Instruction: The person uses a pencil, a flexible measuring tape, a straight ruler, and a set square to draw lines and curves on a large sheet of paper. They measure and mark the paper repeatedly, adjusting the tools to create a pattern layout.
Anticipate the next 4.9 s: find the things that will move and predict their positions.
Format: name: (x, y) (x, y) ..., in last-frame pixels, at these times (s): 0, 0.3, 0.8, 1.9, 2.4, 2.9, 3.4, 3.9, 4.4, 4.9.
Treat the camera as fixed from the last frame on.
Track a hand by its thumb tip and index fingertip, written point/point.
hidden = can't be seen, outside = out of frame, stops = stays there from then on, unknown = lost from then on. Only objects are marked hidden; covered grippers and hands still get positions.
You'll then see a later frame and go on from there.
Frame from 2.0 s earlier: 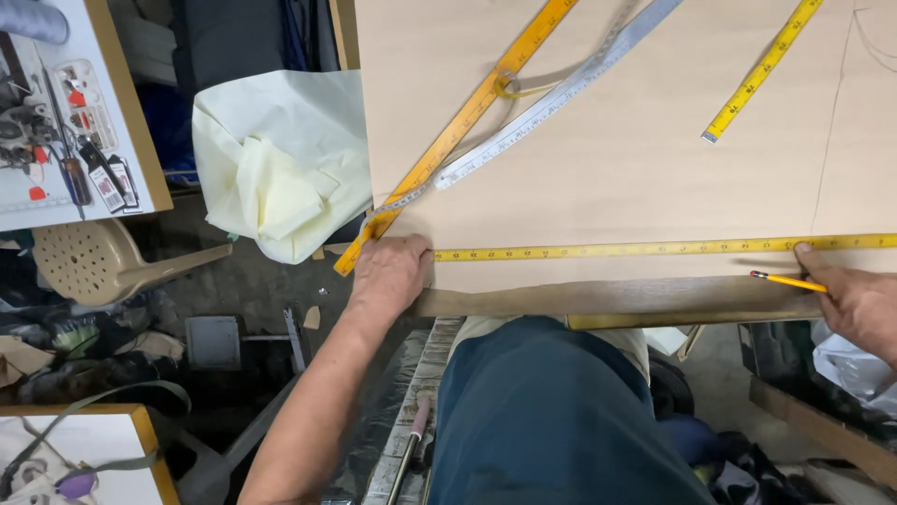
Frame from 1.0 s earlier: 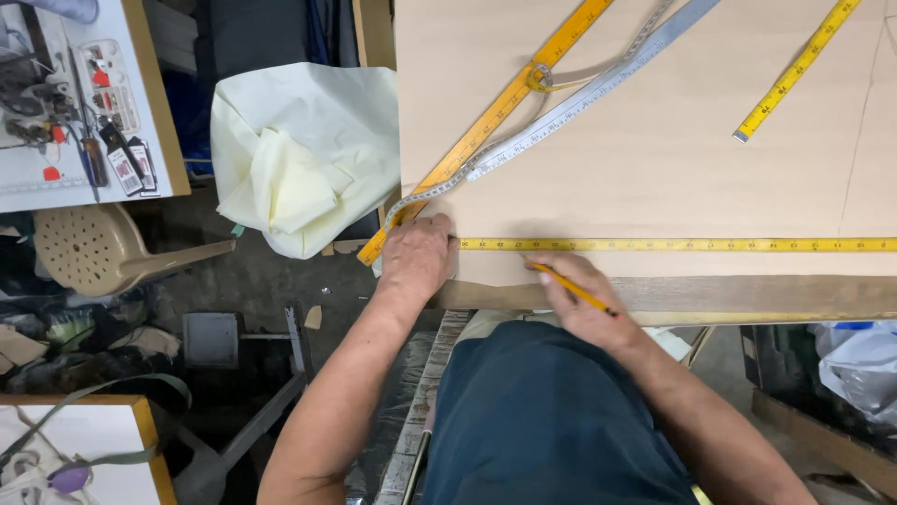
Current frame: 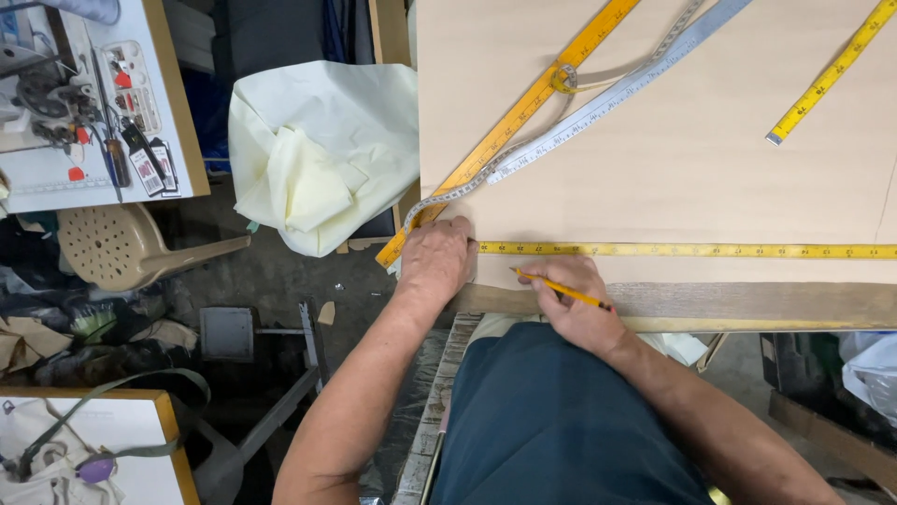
yellow pencil: (563, 289) (545, 306) (553, 301) (525, 296) (517, 289) (664, 319) (735, 220) outside outside outside
yellow and white measuring tape: (561, 248) (560, 247) (542, 247) (563, 244) (681, 266) (692, 275) outside outside outside outside
long orange straight ruler: (512, 123) (512, 123) (512, 123) (512, 123) (512, 123) (512, 123) (512, 123) (512, 123) (512, 123) outside
curved silver metal ruler: (619, 93) (619, 93) (619, 93) (619, 93) (619, 93) (619, 93) (619, 93) (619, 93) (619, 93) (649, 38)
large beige pattern paper sheet: (687, 140) (687, 140) (687, 140) (687, 140) (687, 140) (687, 140) (687, 140) (687, 140) (884, 58) outside
right hand: (530, 279)/(518, 275) (529, 284)/(516, 263) (523, 281)/(506, 261) (502, 296)/(490, 271) (498, 291)/(488, 272) (647, 294)/(625, 270) (701, 307)/(698, 243) outside outside (889, 120)/outside

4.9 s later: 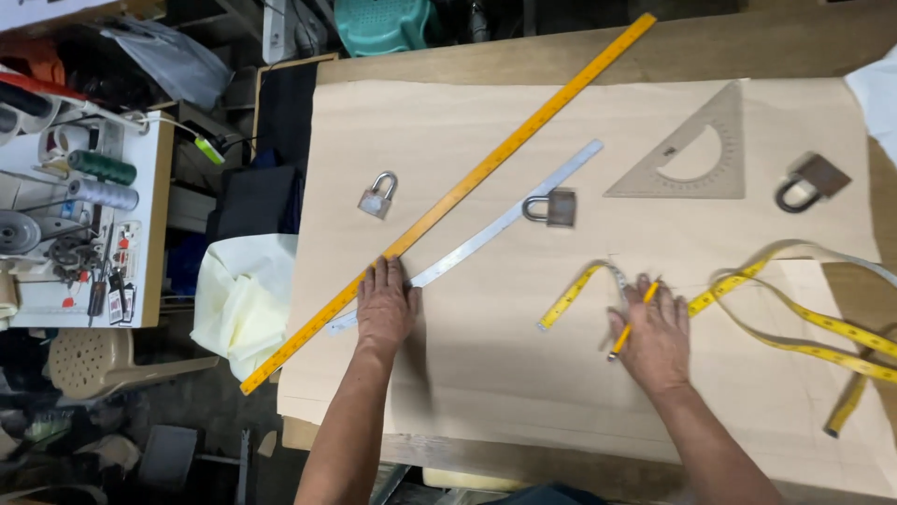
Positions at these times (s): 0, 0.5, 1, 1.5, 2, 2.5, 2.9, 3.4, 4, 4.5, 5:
yellow pencil: (634, 318) (681, 324) (683, 320) (689, 322) (675, 321) (670, 205) (680, 200) (685, 227) (638, 243) (676, 340) (734, 328)
long orange straight ruler: (448, 202) (443, 201) (444, 204) (450, 208) (445, 207) (456, 210) (485, 208) (471, 230) (427, 143) (448, 139) (448, 139)
curved silver metal ruler: (474, 243) (452, 227) (453, 230) (458, 235) (450, 232) (466, 233) (450, 250) (443, 236) (440, 156) (461, 161) (461, 161)
clear triangular set square: (694, 154) (694, 154) (694, 154) (694, 154) (694, 154) (684, 157) (701, 176) (697, 203) (667, 208) (675, 224) (604, 313)
large beige pattern paper sheet: (575, 267) (560, 265) (545, 258) (529, 261) (553, 261) stops
left hand: (417, 291)/(394, 261) (401, 275)/(384, 240) (413, 268)/(386, 231) (424, 269)/(397, 238) (413, 270)/(393, 236) (411, 294)/(400, 249) (404, 291)/(407, 275) (383, 282)/(392, 271) (425, 177)/(428, 158) (630, 214)/(626, 201) (547, 319)/(551, 305)
right hand: (615, 317)/(630, 288) (664, 313)/(685, 296) (666, 309)/(689, 294) (671, 307)/(697, 294) (661, 310)/(682, 297) (668, 211)/(669, 185) (681, 213)/(677, 200) (680, 256)/(683, 229) (625, 252)/(633, 240) (653, 329)/(669, 309) (723, 318)/(731, 295)

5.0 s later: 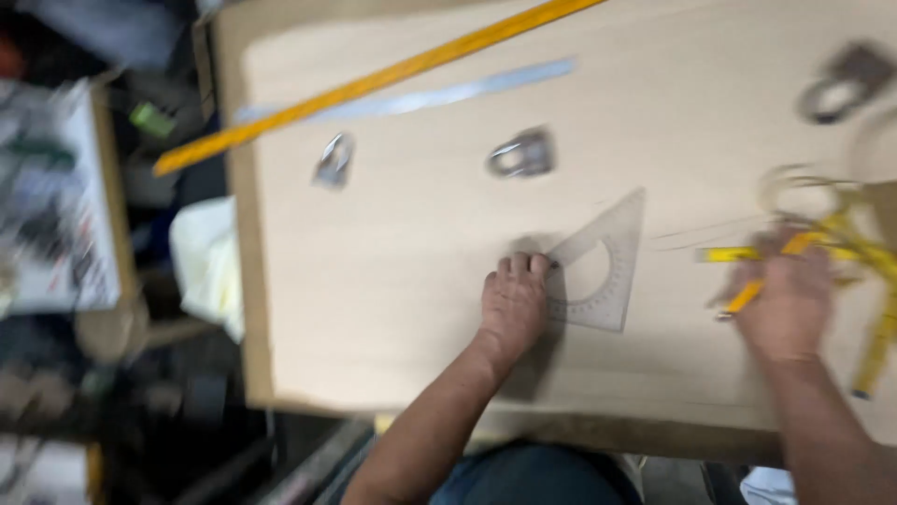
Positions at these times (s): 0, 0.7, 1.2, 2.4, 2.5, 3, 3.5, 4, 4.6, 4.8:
yellow pencil: (760, 281) (403, 382) (299, 388) (297, 331) stops
clear triangular set square: (594, 274) (310, 328) (247, 349) (262, 345) (263, 345) (264, 346) (266, 344) (290, 341) (287, 340) (277, 344)
left hand: (532, 280)/(537, 263) (343, 340)/(357, 313) (289, 408)/(288, 379) (311, 352)/(306, 325) stops
right hand: (748, 268)/(759, 240) (392, 373)/(391, 352) (308, 388)/(320, 369) (329, 366)/(348, 310) (331, 367)/(350, 311) (327, 369)/(348, 312) (328, 368)/(350, 312) (323, 374)/(338, 323) stops

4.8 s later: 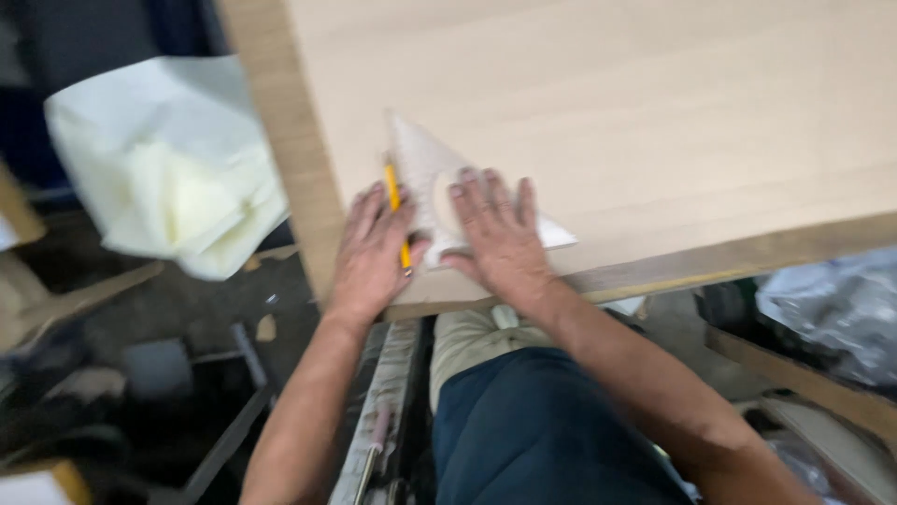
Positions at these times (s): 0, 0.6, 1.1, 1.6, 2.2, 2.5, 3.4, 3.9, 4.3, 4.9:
yellow pencil: (398, 213) (371, 214) (384, 171) (383, 367) (375, 289) (378, 276) (374, 264) (384, 237) (389, 216) (347, 44)
clear triangular set square: (455, 206) (459, 212) (460, 209) (460, 210) (445, 98) stops
left hand: (430, 238)/(411, 199) (377, 223)/(366, 186) (395, 186)/(389, 154) (389, 361)/(397, 344) (387, 301)/(378, 266) (388, 287)/(382, 254) (384, 274)/(377, 241) (396, 249)/(388, 215) (401, 227)/(393, 193) (360, 62)/(348, 22)
right hand: (445, 263)/(453, 187) (441, 264)/(455, 182) (439, 260)/(454, 180) (440, 260)/(456, 178) (423, 154)/(441, 57) stops

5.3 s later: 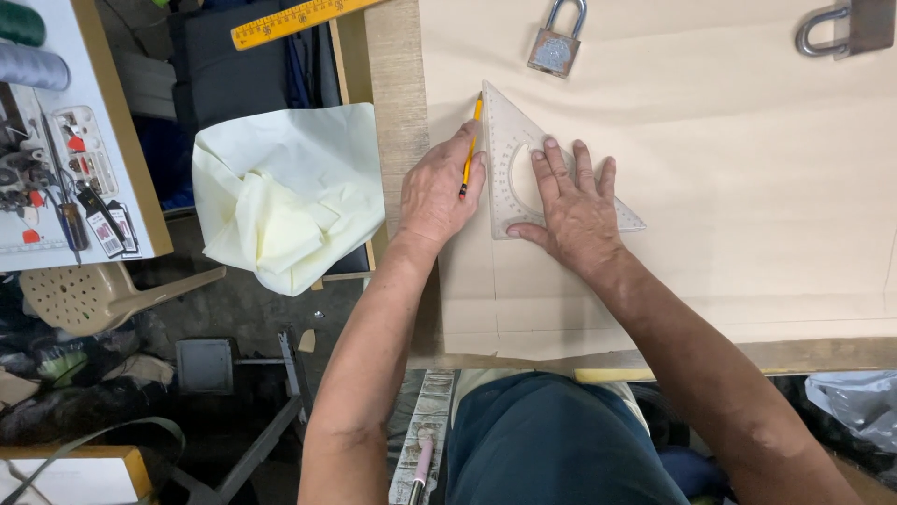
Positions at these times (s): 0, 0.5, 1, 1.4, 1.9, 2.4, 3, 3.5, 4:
yellow pencil: (471, 144) (474, 136) (568, 293) (646, 425) (715, 377) (833, 341) outside outside outside
clear triangular set square: (535, 184) (535, 183) (540, 188) (671, 264) (653, 251) (761, 241) outside (844, 253) outside
left hand: (478, 159)/(472, 125) (479, 152)/(476, 119) (515, 402)/(505, 396) (665, 422)/(650, 420) (644, 335)/(643, 292) (740, 315)/(748, 267) (863, 315)/(877, 284) (811, 305)/(824, 273) outside
right hand: (510, 231)/(537, 158) (510, 232)/(536, 158) (518, 239)/(544, 165) (688, 367)/(678, 325) (740, 402)/(731, 388) (849, 373)/(841, 355) outside outside outside

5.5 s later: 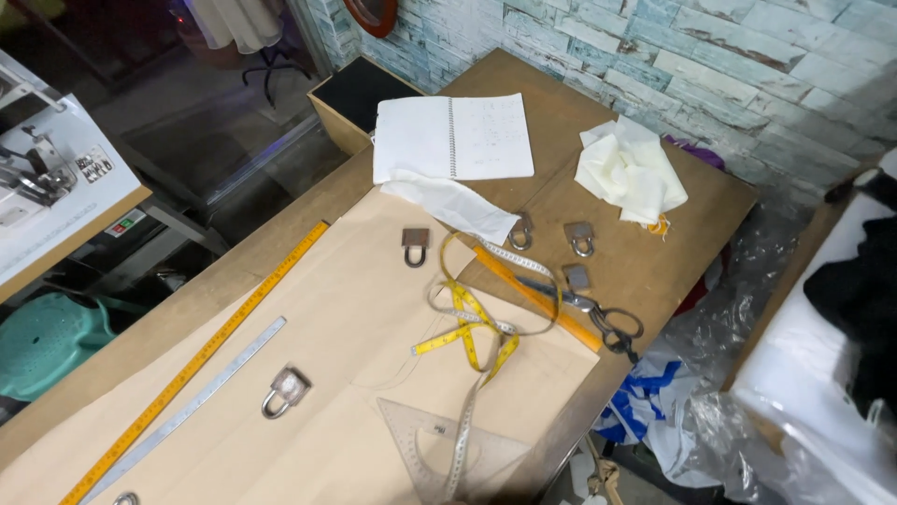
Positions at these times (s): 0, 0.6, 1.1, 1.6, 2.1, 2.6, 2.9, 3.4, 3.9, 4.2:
yellow and white measuring tape: hidden hidden (442, 437) outside outside outside outside outside outside outside

